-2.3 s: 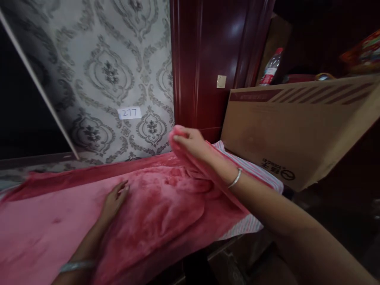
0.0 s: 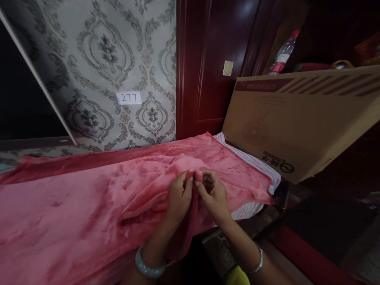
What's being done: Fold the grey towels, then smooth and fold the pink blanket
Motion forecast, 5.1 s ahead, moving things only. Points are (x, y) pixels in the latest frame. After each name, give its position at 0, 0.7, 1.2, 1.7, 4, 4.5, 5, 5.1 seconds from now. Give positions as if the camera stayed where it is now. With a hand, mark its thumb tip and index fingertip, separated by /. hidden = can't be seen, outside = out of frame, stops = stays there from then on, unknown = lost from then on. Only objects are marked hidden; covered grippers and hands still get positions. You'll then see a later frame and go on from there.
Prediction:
pink fleece blanket: (113, 206) (106, 213) (106, 212) (129, 204) (145, 186) (151, 190) stops
left hand: (192, 176)/(198, 175) (198, 184)/(201, 173) (145, 214)/(154, 200) (119, 166)/(118, 159) (192, 186)/(194, 188) (194, 203)/(201, 206) (192, 220)/(202, 218) (196, 219)/(201, 221)
right hand: (197, 180)/(198, 175) (205, 177)/(193, 171) (223, 145)/(222, 145) (240, 135)/(239, 134) (276, 134)/(277, 133) unknown

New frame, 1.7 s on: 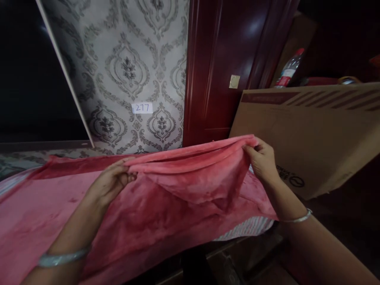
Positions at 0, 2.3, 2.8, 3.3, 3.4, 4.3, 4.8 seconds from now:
pink fleece blanket: (137, 206) (157, 187) (169, 189) (162, 190) (163, 189) (179, 184) (181, 183)
left hand: (132, 169)/(132, 162) (196, 192)/(198, 194) (198, 209)/(204, 213) (195, 227)/(205, 227) (199, 227)/(204, 229) (207, 229)/(211, 227) (216, 181)/(213, 186)
right hand: (243, 145)/(243, 145) (284, 146)/(285, 145) unknown

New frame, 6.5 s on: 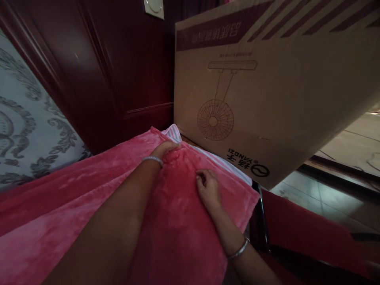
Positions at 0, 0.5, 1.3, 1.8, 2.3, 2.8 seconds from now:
pink fleece blanket: (154, 230) (158, 225) (141, 236) (117, 254) (88, 265) outside
left hand: (181, 145)/(179, 148) (178, 135)/(181, 135) (163, 153)/(163, 155) (136, 176)/(128, 179) (60, 214)/(58, 223) (7, 225)/outside
right hand: (199, 177)/(195, 174) (200, 177)/(196, 170) (199, 178)/(195, 174) (199, 178)/(195, 174) (182, 152)/(171, 145) (191, 140)/(187, 141)

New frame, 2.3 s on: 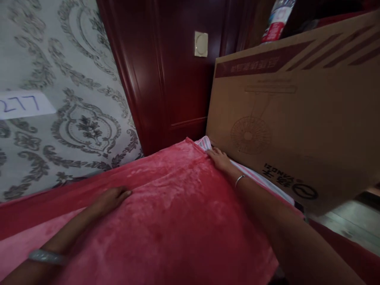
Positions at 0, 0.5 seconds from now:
pink fleece blanket: (145, 234) (136, 244)
left hand: (132, 191)/(128, 198) (111, 190)/(103, 196)
right hand: (215, 159)/(205, 152) (224, 149)/(221, 150)

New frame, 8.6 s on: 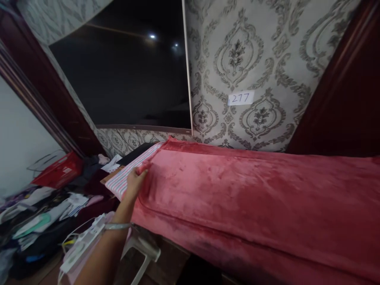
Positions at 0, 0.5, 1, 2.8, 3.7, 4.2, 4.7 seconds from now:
pink fleece blanket: (255, 198) (289, 203) (284, 201) (288, 200) (278, 200) (286, 205) (279, 203)
left hand: (145, 172)/(142, 173) (222, 199)/(221, 202) (222, 204)/(222, 200) (242, 244)/(250, 234) (193, 217)/(196, 219) (188, 216)/(188, 222) (203, 189)/(203, 176)

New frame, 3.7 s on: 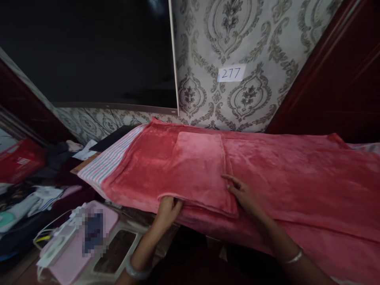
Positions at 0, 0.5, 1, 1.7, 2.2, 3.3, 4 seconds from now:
pink fleece blanket: (255, 176) (263, 179) (255, 178) stops
left hand: (179, 200)/(182, 201) (174, 200)/(174, 206) (188, 171)/(189, 159) (189, 179)/(191, 165) (194, 142)/(190, 136) (196, 144)/(191, 137) (195, 170)/(195, 157)
right hand: (226, 186)/(221, 177) (226, 178)/(225, 165) unknown

